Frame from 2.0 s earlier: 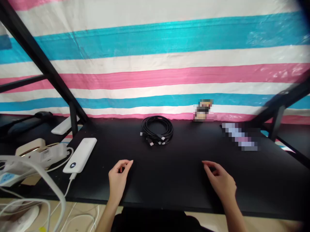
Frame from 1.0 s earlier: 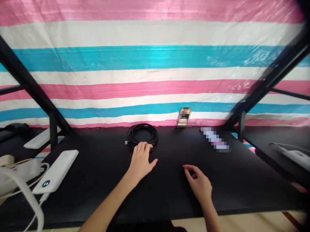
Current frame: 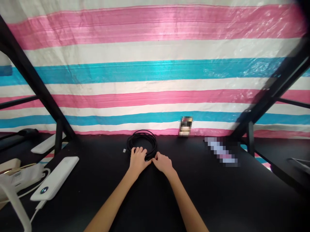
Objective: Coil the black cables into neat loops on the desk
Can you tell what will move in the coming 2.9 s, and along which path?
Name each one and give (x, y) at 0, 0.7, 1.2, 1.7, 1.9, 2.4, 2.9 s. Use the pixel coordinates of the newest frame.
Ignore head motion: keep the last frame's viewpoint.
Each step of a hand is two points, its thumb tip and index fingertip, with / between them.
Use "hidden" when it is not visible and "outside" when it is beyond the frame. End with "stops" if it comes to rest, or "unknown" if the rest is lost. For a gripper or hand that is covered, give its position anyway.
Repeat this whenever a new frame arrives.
bundle of coiled black cables: (142, 144) (112, 144) (107, 145) stops
black cable with silver plugs: (143, 142) (113, 141) (108, 143) (106, 143) (106, 143) (106, 143) (92, 132)
left hand: (150, 158)/(147, 154) (120, 154)/(116, 152) (116, 153)/(115, 146) (124, 156)/(128, 161) (113, 149)/(112, 145) (114, 151)/(111, 153) (96, 133)/(95, 134)

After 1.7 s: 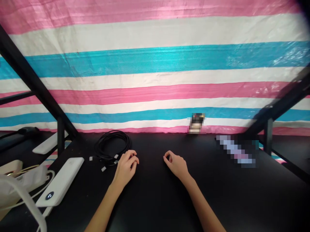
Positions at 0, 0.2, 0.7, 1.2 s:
black cable with silver plugs: (113, 145) (113, 145) (113, 144) (98, 133)
left hand: (133, 158)/(137, 163) (120, 150)/(119, 145) (122, 152)/(119, 154) (101, 134)/(101, 134)

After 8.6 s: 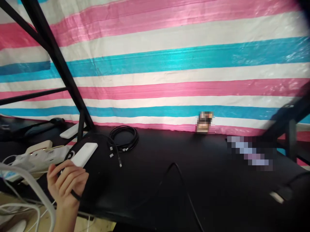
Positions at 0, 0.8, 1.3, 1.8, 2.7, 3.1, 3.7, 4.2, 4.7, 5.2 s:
black cable with silver plugs: (162, 180) (197, 214) (174, 189) (164, 185) (184, 194) (189, 199) (180, 200) (186, 221) (192, 195) (178, 172)
left hand: (57, 161)/(62, 176) (93, 161)/(97, 162) (95, 158)/(101, 155) (107, 159)/(111, 154) (140, 167)/(144, 166) (124, 157)/(127, 156) (169, 183)/(163, 162) (172, 202)/(170, 226) (166, 192)/(155, 165) (152, 177)/(161, 192)

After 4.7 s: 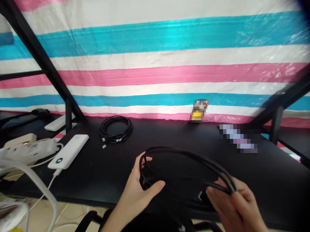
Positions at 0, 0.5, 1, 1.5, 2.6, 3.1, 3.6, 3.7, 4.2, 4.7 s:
black cable with silver plugs: (185, 179) (170, 159) (168, 168) (167, 172) (170, 178) (183, 185) (182, 196) (186, 187) (167, 172) (164, 191)
left hand: (160, 179)/(149, 154) (146, 166)/(155, 180) (145, 164)/(146, 161) (146, 169)/(141, 164) (148, 158)/(150, 165) (152, 162)/(149, 159) (166, 173)/(176, 172) (160, 168)/(172, 174) (148, 168)/(144, 193) (149, 182)/(143, 198)

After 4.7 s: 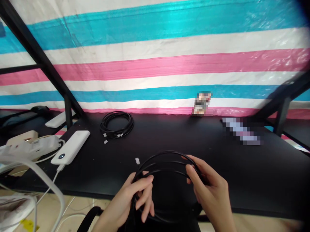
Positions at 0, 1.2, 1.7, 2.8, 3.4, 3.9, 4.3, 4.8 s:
black cable with silver plugs: (167, 184) (171, 192) (170, 196) (157, 160) (159, 162) (160, 168) (166, 166) (168, 161)
left hand: (152, 175)/(147, 191) (148, 170)/(156, 190) (159, 184)/(148, 183) (140, 162)/(135, 189) (142, 166)/(132, 191) (144, 174)/(152, 212) (157, 173)/(161, 186) (157, 163)/(157, 167)
right hand: (185, 165)/(182, 156) (186, 168)/(183, 165) (172, 178)/(168, 174) (169, 165)/(178, 190) (171, 160)/(176, 182) (167, 167)/(159, 178) (178, 165)/(171, 178) (171, 164)/(169, 171)

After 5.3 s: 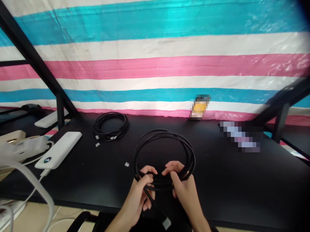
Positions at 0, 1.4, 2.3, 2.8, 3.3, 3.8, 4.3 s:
black cable with silver plugs: (164, 160) (145, 175) (151, 184) (147, 192) (146, 194) (149, 194) (154, 182)
left hand: (153, 173)/(156, 174) (135, 175)/(119, 196) (140, 174)/(131, 194) (139, 173)/(127, 189) (137, 172)/(125, 189) (134, 177)/(117, 197) (147, 156)/(132, 180)
right hand: (168, 169)/(166, 167) (160, 164)/(163, 158) (167, 161)/(162, 161) (158, 170)/(156, 161) (161, 167)/(158, 162) (157, 168)/(155, 165) (162, 164)/(166, 152)

